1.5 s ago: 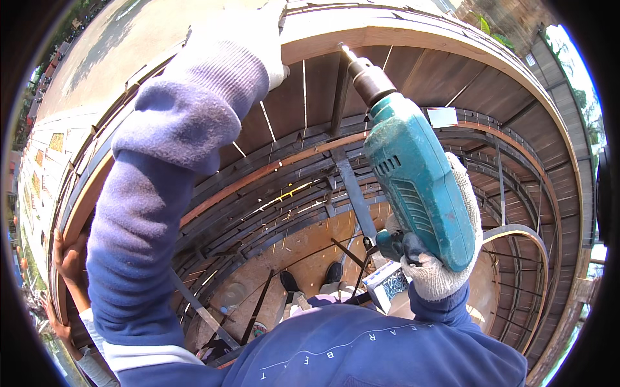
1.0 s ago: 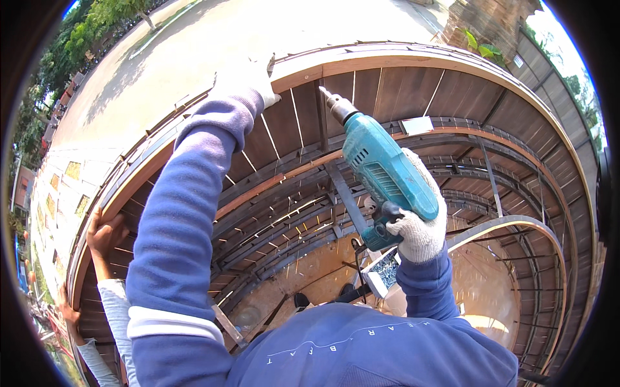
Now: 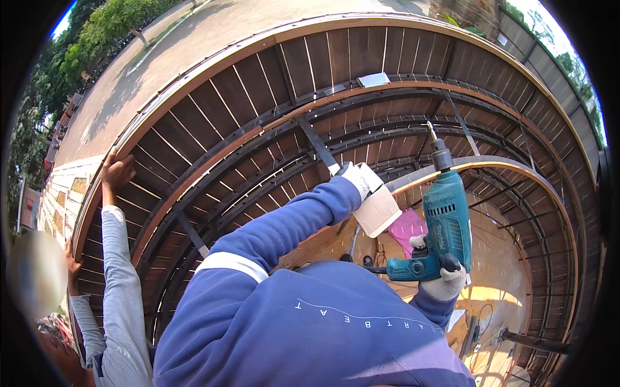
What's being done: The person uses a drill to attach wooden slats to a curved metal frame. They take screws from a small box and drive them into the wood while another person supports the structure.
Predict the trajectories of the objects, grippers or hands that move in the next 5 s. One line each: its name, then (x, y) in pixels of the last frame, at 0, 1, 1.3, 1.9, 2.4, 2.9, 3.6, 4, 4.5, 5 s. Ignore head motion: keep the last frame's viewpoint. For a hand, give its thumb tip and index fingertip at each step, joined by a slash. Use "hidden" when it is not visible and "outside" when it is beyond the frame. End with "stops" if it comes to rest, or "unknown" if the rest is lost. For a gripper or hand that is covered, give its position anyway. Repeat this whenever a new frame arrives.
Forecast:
teal electric drill: (446, 218) (435, 198) (429, 197) (411, 198) (416, 200) (380, 208) (278, 229) (263, 220) (215, 167) (197, 145)
small metal screw: hidden hidden hidden hidden hidden hidden (203, 187) (200, 177) (157, 123) (156, 109)
left hand: (358, 192)/(355, 190) (353, 191)/(359, 182) (343, 170)/(346, 163) (348, 173)/(349, 165) (350, 180)/(352, 176) (270, 171)/(279, 161) (187, 192)/(195, 178) (184, 177)/(194, 167) (162, 125)/(131, 109) (154, 135)/(142, 106)
right hand: (445, 267)/(444, 228) (445, 251)/(441, 204) (443, 251)/(441, 192) (436, 250)/(424, 189) (434, 251)/(429, 192) (409, 255)/(391, 190) (299, 275)/(295, 205) (277, 267)/(282, 201) (222, 210)/(235, 149) (201, 183)/(211, 133)

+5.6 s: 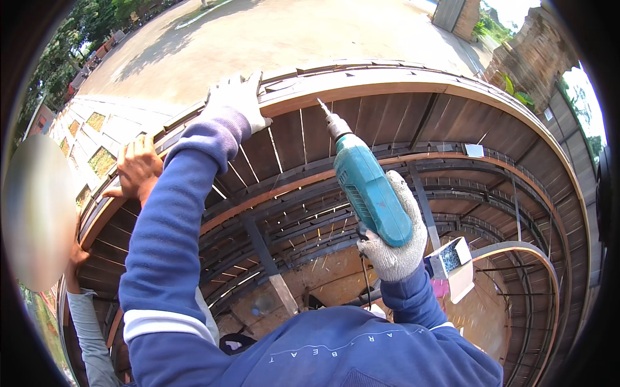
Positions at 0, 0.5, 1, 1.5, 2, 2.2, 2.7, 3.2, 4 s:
teal electric drill: (368, 187) (365, 193) (356, 197) (361, 195) (359, 191) (361, 190) (357, 190) (355, 193) (362, 196)
small metal screw: (320, 102) (318, 103) (333, 107) (351, 111) (317, 107) (315, 109) (309, 106) (328, 104) (317, 102)
left hand: (264, 123)/(255, 74) (264, 124)/(268, 74) (246, 103)/(255, 66) (247, 112)/(261, 67) (283, 101)/(271, 72) (284, 100)/(273, 72) (278, 110)/(264, 78) (273, 114)/(273, 63) (284, 114)/(273, 67)
right hand: (358, 238)/(390, 181) (360, 246)/(390, 186) (349, 247)/(375, 193) (352, 244)/(380, 190) (351, 237)/(385, 179) (354, 236)/(386, 179) (353, 237)/(377, 176) (347, 242)/(376, 186) (357, 248)/(384, 182)

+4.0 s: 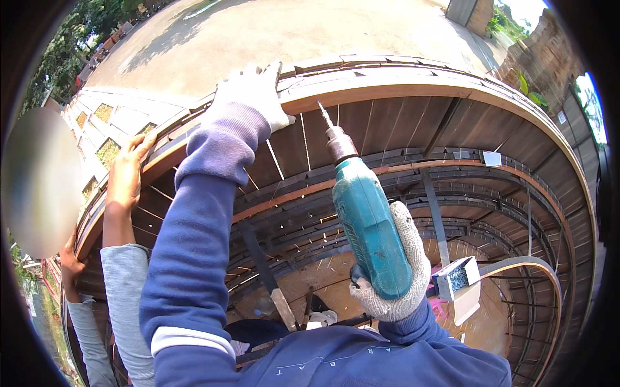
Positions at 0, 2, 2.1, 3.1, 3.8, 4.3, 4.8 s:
left hand: (285, 115)/(273, 61) (305, 119)/(279, 72) (282, 114)/(262, 54) (272, 127)/(269, 64) stops
right hand: (358, 281)/(396, 207) (361, 276)/(398, 201) (363, 278)/(399, 203) (358, 287)/(374, 237) (359, 278)/(379, 218) (355, 279)/(381, 207) (354, 280)/(381, 209)

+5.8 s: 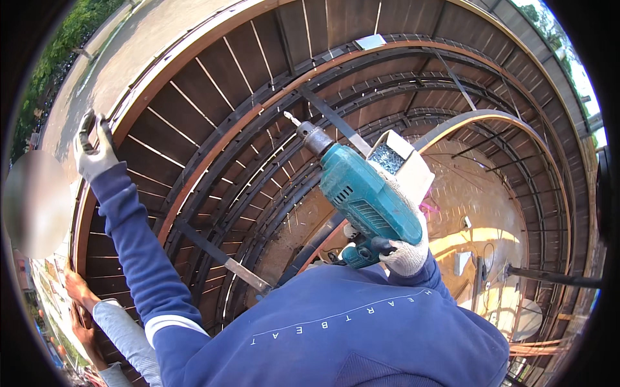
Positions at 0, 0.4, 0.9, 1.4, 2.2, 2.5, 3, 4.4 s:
teal electric drill: (366, 196) (487, 203) (484, 184) (480, 180) (478, 198) (463, 197) (467, 199) (452, 209)
left hand: (112, 115)/(104, 109) (375, 164)/(372, 156) (385, 150)/(378, 154) (383, 158)/(376, 154) (372, 144)/(372, 139) (371, 142)/(365, 140) (365, 144)/(361, 144) (359, 153)/(355, 141)
right hand: (383, 240)/(379, 178) (492, 244)/(493, 197) (488, 224)/(487, 182) (488, 218)/(484, 174) (492, 235)/(479, 182) (482, 234)/(467, 182) (483, 234)/(467, 184) (479, 242)/(447, 190)

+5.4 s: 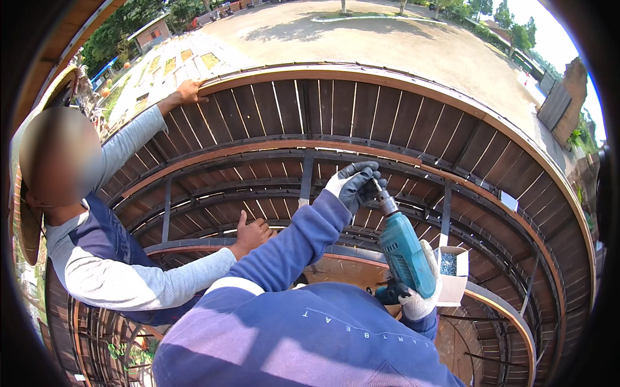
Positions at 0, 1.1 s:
teal electric drill: (404, 252) (281, 126)
small metal screw: (375, 181) (283, 91)
left hand: (366, 169)/(374, 163) (278, 88)/(285, 83)
right hand: (407, 296)/(420, 244) (276, 156)/(295, 116)

